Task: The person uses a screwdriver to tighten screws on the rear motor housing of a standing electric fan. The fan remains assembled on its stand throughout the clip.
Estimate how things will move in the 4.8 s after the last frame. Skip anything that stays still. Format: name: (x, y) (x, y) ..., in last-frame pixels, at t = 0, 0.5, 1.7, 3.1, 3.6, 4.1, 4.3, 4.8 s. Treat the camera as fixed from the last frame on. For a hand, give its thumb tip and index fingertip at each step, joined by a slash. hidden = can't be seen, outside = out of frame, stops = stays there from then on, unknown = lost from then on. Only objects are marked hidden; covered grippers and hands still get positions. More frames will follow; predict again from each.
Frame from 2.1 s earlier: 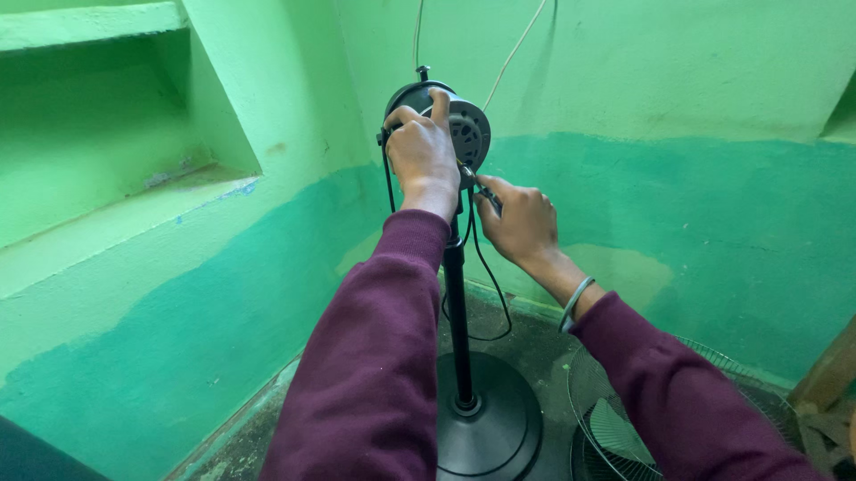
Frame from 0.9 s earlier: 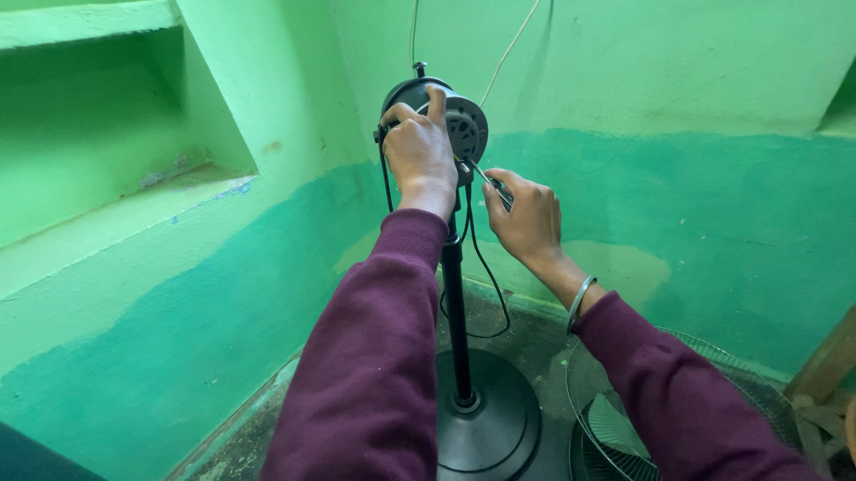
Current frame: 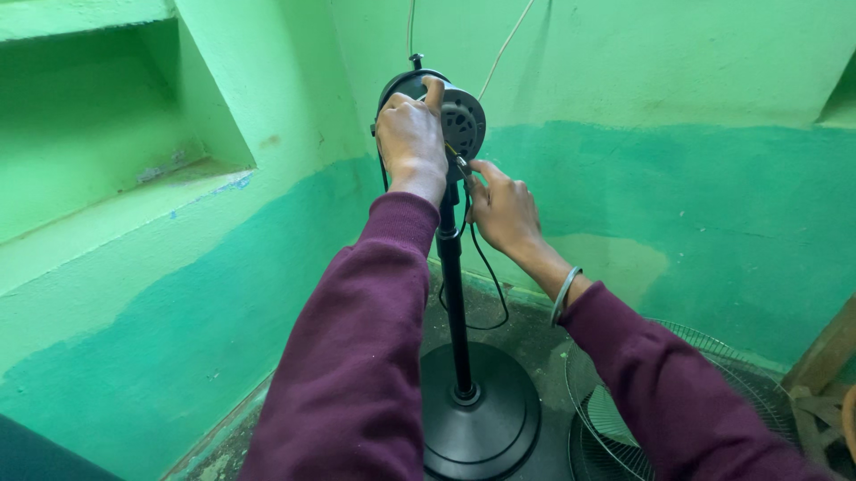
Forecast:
black-handled screwdriver: (471, 184) (467, 185) (474, 181) (435, 204) (437, 200) (441, 195) (447, 190) (439, 199)
black pedestal fan motor head: (444, 118) (445, 115) (439, 116) (425, 127) stops
left hand: (418, 144)/(418, 71) (417, 140)/(415, 68) (408, 133)/(417, 68) (439, 219)/(429, 189) (442, 210)/(429, 184) (446, 199)/(435, 165) (444, 210)/(435, 169) (452, 203)/(433, 166)
right hand: (469, 175)/(468, 158) (461, 199)/(469, 161) (462, 184)/(466, 164) (421, 125)/(413, 81) (411, 136)/(418, 89) (412, 135)/(421, 89) (411, 117)/(420, 87) (400, 123)/(418, 86)

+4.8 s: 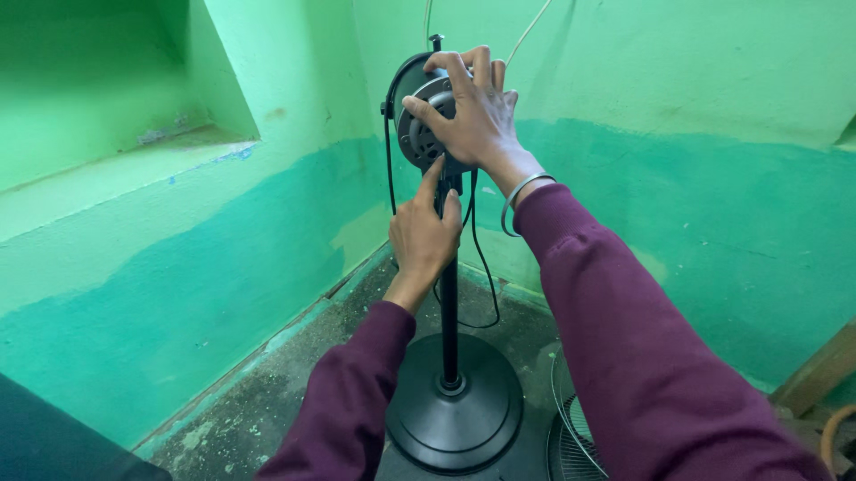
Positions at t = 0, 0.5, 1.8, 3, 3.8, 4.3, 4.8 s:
left hand: (454, 196)/(438, 155) (450, 187)/(439, 152) (451, 194)/(437, 153) (452, 204)/(439, 160) (441, 204)/(427, 169) stops

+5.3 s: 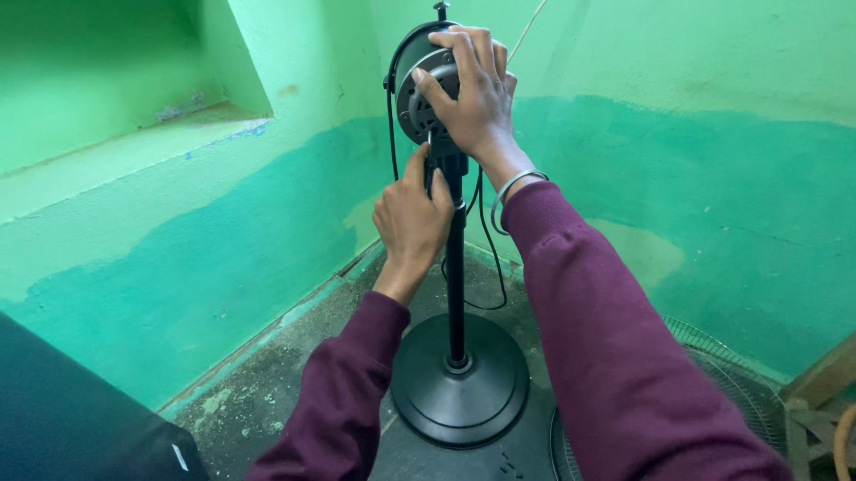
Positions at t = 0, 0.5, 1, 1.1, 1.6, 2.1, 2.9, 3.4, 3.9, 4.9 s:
right hand: (416, 78)/(434, 41) (418, 78)/(434, 42) (418, 78)/(434, 43) (418, 79)/(434, 42) (419, 80)/(434, 43) (426, 69)/(435, 42) (439, 60)/(448, 39) stops

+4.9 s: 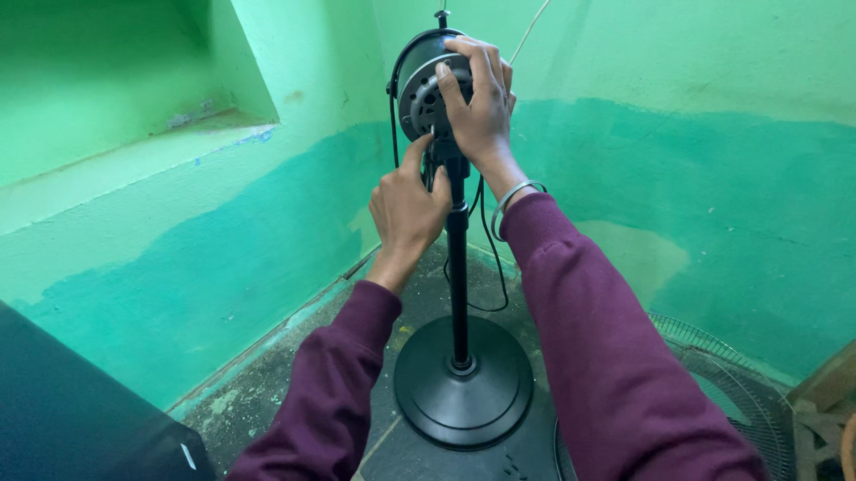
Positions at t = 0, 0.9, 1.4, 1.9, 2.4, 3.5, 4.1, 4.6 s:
black-handled screwdriver: (429, 162) (425, 162) (427, 160) (429, 161) (432, 160) (428, 158) (430, 143) (429, 147)
left hand: (439, 171)/(423, 136) (437, 168)/(421, 138) (438, 168)/(422, 142) (437, 169)/(425, 141) (436, 170)/(425, 141) (436, 173)/(420, 139) (431, 156)/(423, 122) (433, 155)/(425, 121)

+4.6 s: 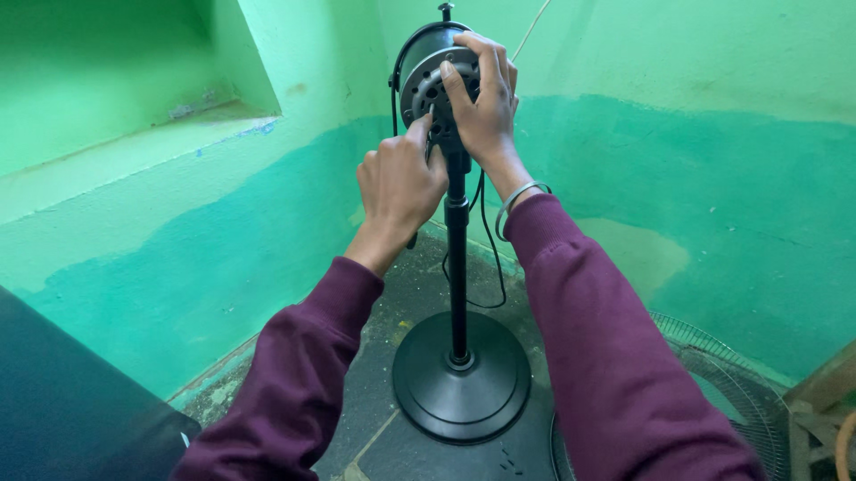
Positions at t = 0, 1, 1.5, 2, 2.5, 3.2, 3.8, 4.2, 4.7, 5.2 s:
black-handled screwdriver: (429, 140) (427, 141) (423, 140) (424, 141) (420, 130) (420, 129) (421, 134) (428, 132) (427, 131) (424, 122)
left hand: (433, 148)/(426, 114) (435, 147)/(425, 116) (434, 145)/(425, 118) (433, 143)/(423, 115) (432, 137)/(423, 105) (423, 140)/(417, 108) (429, 145)/(418, 112) (429, 143)/(424, 112) (435, 138)/(424, 107) (433, 130)/(421, 99)

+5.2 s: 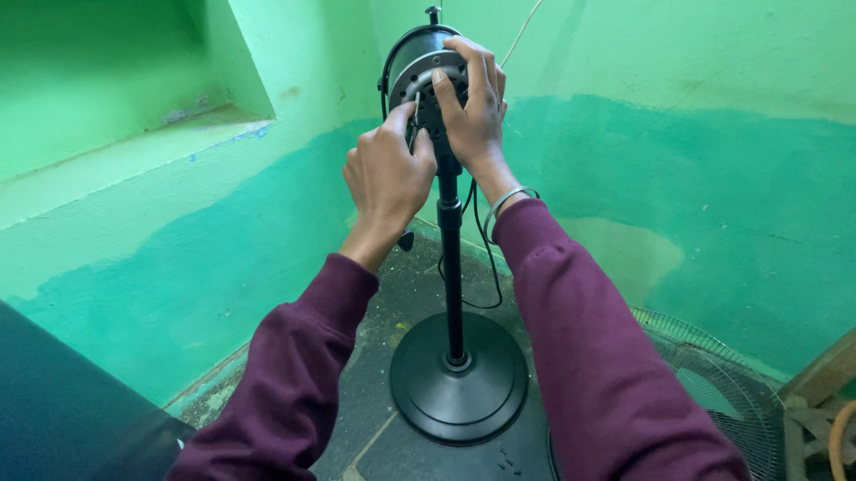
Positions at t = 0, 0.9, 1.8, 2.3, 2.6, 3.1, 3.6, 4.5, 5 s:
black-handled screwdriver: (412, 127) (415, 131) (419, 129) (423, 123) (426, 120) (423, 125) (427, 109) (419, 126) (422, 125)
right hand: (438, 78)/(447, 47) (437, 79)/(448, 47) (438, 80)/(452, 48) (451, 86)/(456, 51) (460, 81)/(457, 50) (459, 83)/(459, 50) (459, 85)/(460, 52) stops

